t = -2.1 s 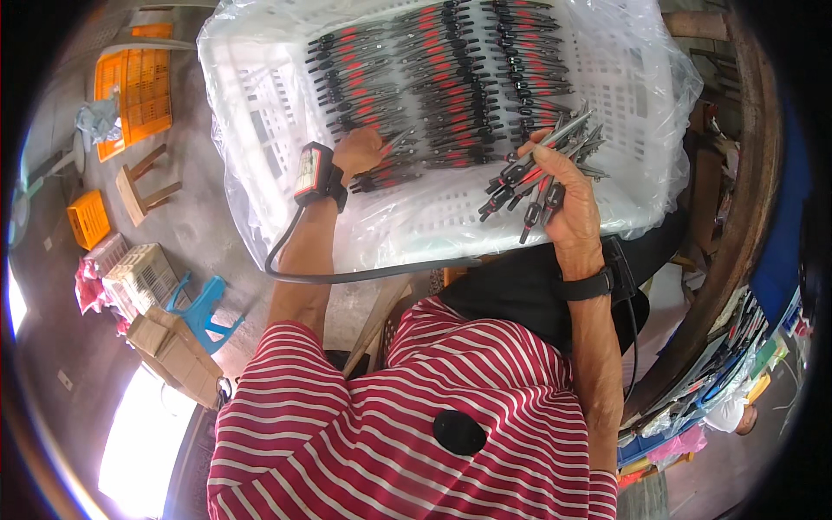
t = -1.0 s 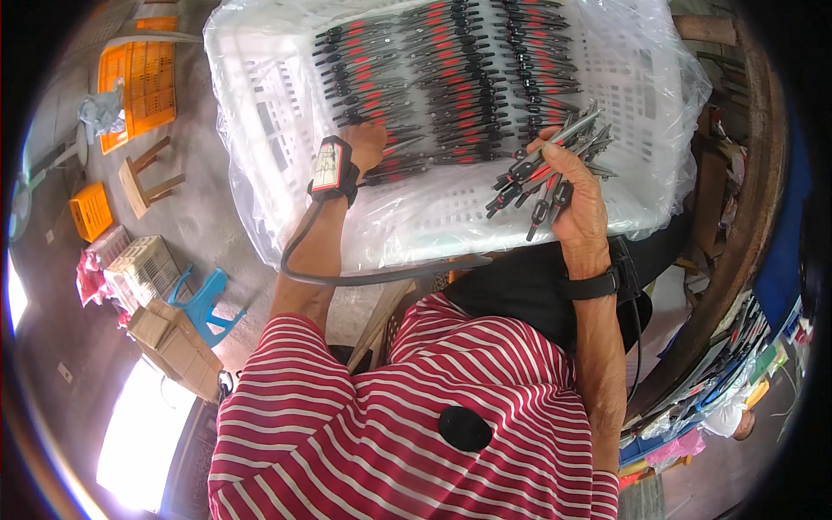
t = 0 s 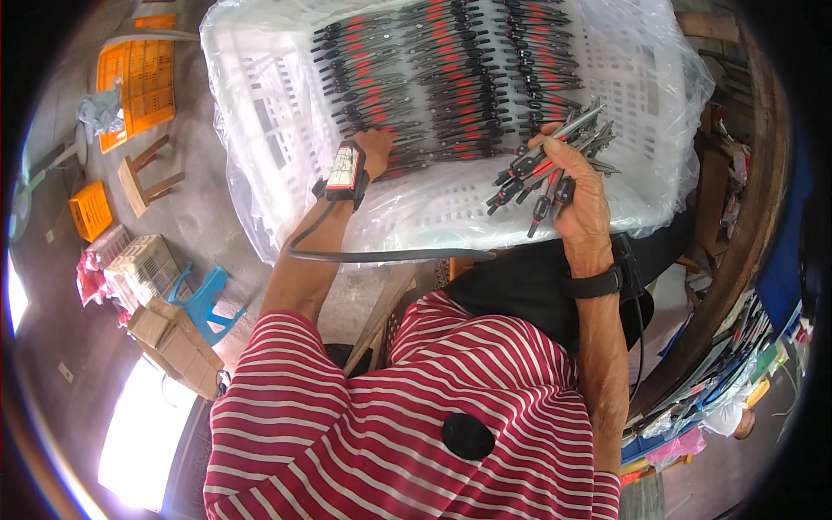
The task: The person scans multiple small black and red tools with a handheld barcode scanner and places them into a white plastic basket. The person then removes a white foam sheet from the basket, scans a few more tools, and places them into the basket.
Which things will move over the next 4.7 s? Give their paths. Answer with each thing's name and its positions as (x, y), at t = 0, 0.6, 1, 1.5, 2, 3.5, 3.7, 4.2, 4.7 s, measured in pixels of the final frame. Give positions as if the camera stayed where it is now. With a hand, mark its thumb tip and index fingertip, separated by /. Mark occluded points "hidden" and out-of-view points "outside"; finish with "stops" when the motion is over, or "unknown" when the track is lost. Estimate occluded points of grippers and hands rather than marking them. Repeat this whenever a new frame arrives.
bunch of black and red tools: (554, 162) (553, 161) (553, 163) (553, 162) (553, 162) (598, 204) (631, 253) (646, 357) (691, 403)
left hand: (375, 155)/(378, 151) (378, 151)/(380, 148) (382, 154)/(382, 153) (379, 158)/(381, 155) (383, 167)/(381, 153) (402, 132)/(394, 133) (461, 102)/(456, 102) (623, 297)/(625, 291) (685, 371)/(669, 336)

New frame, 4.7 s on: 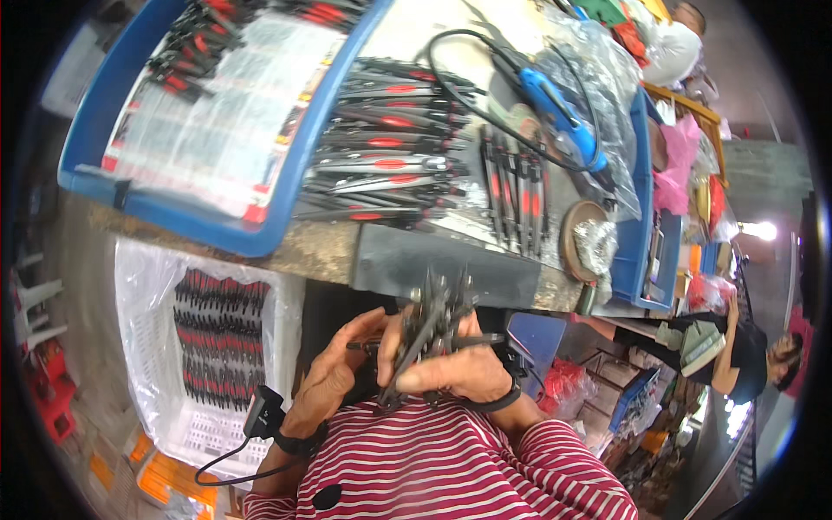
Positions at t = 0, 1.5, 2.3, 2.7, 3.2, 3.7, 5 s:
bunch of black and red tools: (429, 331) (472, 179) (434, 212) (422, 202) (421, 209) (418, 210) (394, 159)
left hand: (351, 357)/(374, 308) (445, 318)/(445, 288) (455, 276)/(456, 268) (454, 259)/(446, 253) (406, 258)/(409, 252) (388, 244)/(372, 217) (368, 209)/(322, 162)
right hand: (402, 385)/(390, 357) (474, 197)/(489, 183) (448, 203)/(445, 194) (454, 215)/(451, 182) (452, 227)/(459, 178) (437, 222)/(447, 174) (598, 327)/(596, 320)

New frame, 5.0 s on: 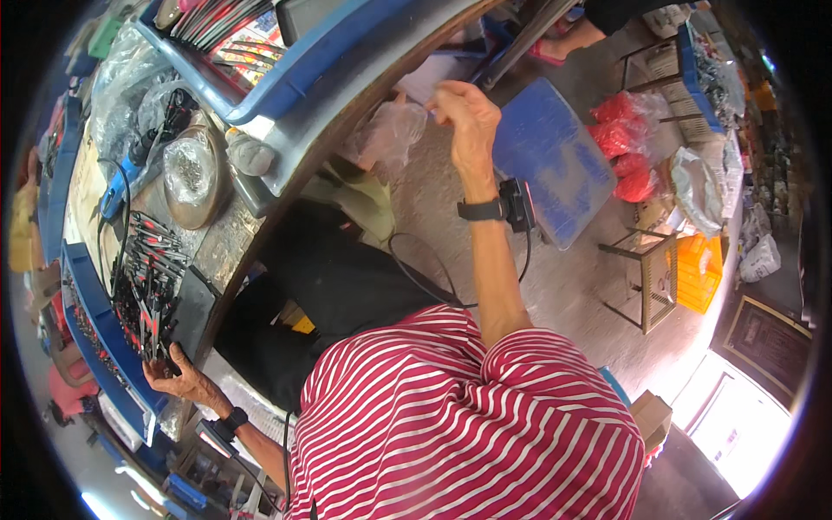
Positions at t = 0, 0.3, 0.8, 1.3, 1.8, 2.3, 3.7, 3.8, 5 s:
white foam sheet: (433, 75) (433, 75) (433, 75) (433, 75) (433, 75) hidden hidden hidden (144, 445)
left hand: (170, 344)/(147, 360) (168, 346)/(145, 362) (169, 350)/(147, 365) (167, 355)/(148, 366) (172, 351)/(148, 361) (173, 345)/(150, 355) (171, 358)/(154, 370) (171, 360)/(154, 371) (220, 401)/(244, 368)
right hand: (440, 95)/(433, 89) (442, 123)/(437, 119) (375, 210)/(370, 203) (432, 128)/(434, 126) (421, 131)/(422, 124) (417, 133)/(421, 120) (421, 80)/(421, 71) (417, 76)/(418, 67) (294, 435)/(286, 444)

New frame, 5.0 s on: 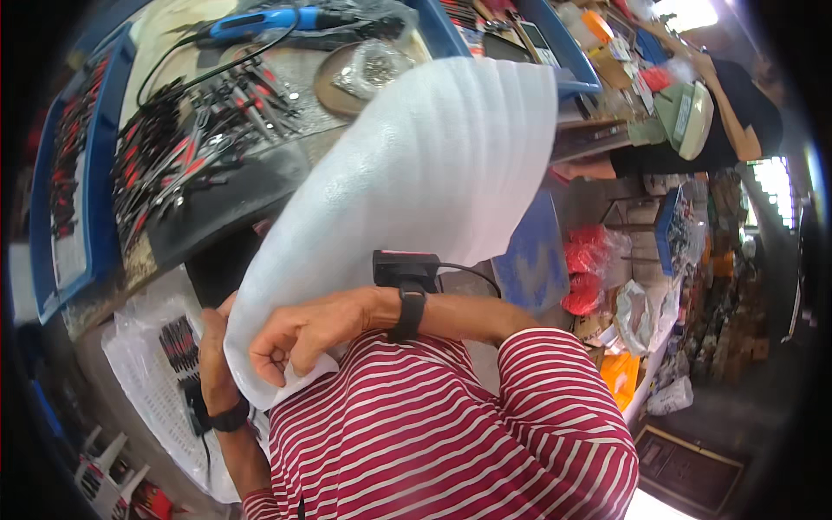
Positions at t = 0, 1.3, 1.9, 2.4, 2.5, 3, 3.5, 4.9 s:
white foam sheet: (403, 188) (100, 449) (169, 427) (194, 416) (197, 412) (203, 407) (215, 400) (213, 387)
left hand: (213, 304)/(253, 285) (157, 489)/(138, 480) (234, 471)/(211, 476) (238, 471)/(241, 473) (243, 469)/(247, 464) (259, 456)/(238, 468) (266, 441)/(251, 447) (263, 394)/(237, 396)
right hand: (311, 379)/(289, 390) (170, 293)/(161, 277) (184, 311)/(177, 303) (208, 292)/(203, 285) (210, 287)/(204, 282) (214, 283)/(207, 280) (216, 286)/(218, 282) (215, 292)/(217, 287)

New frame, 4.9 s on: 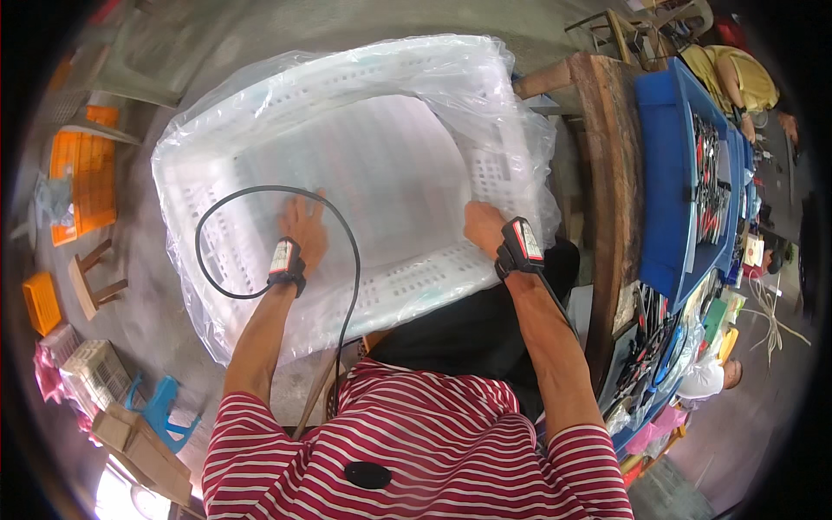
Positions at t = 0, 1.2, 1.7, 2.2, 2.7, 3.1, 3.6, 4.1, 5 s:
white foam sheet: (358, 185) (351, 192) (343, 193) (343, 194) (347, 190) (345, 192) (347, 193) (354, 187) (344, 192)
left hand: (319, 230)/(318, 190) (420, 179)/(428, 147) (445, 195)/(441, 157) (443, 211)/(452, 176) (429, 232)/(440, 202) (309, 280)/(308, 270) (331, 272)/(342, 257) (366, 257)/(379, 250) (333, 217)/(333, 211)
right hand: (474, 221)/(475, 219) (478, 233)/(479, 235) (475, 258)/(472, 248) (467, 263)/(466, 254) stops

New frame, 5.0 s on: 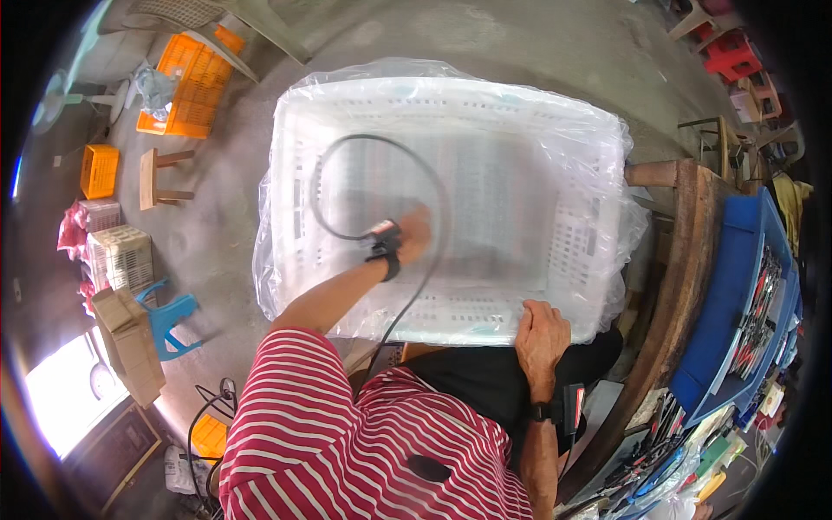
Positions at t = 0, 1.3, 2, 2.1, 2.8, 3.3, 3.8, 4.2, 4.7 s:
white foam sheet: (435, 208) (447, 204) (451, 214) (451, 214) (443, 201) stops
left hand: (416, 226)/(419, 220) (450, 164)/(445, 145) (522, 167)/(531, 159) (526, 169)/(535, 159) (525, 273)/(531, 261) (504, 277)/(511, 269) (512, 266)/(519, 259) (524, 291)/(529, 280) (519, 275)/(527, 273)

